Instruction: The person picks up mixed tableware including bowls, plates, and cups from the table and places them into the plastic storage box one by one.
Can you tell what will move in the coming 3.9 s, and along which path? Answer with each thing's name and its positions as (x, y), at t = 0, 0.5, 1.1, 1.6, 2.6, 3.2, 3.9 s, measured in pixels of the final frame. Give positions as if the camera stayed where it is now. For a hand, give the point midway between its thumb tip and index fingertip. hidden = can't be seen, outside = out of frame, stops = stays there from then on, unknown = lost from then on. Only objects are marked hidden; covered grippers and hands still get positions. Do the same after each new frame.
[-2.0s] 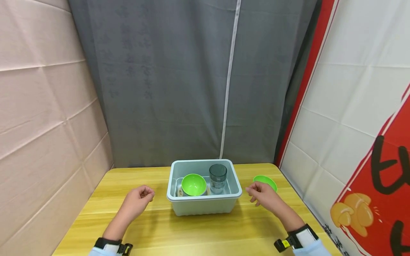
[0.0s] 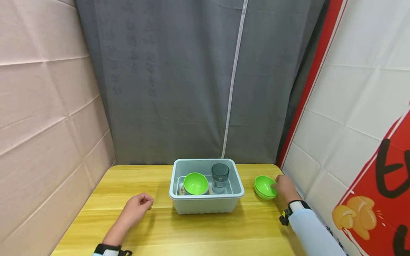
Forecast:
green plastic bowl: (266, 186) (266, 186) (266, 187) (267, 183) (267, 180) (255, 187) (231, 192)
left hand: (151, 203) (150, 204) (149, 203) (149, 203) (148, 196) (155, 194) (174, 194)
right hand: (276, 187) (277, 186) (278, 185) (279, 182) (275, 177) (261, 180) (239, 184)

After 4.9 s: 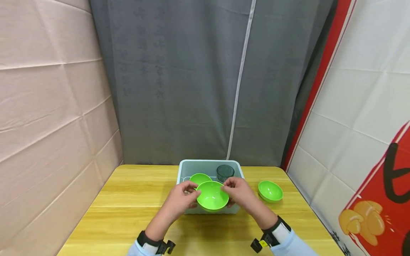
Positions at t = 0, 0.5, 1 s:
green plastic bowl: (212, 196) (208, 195) (202, 179)
left hand: (200, 192) (195, 191) (190, 176)
right hand: (221, 190) (219, 189) (228, 184)

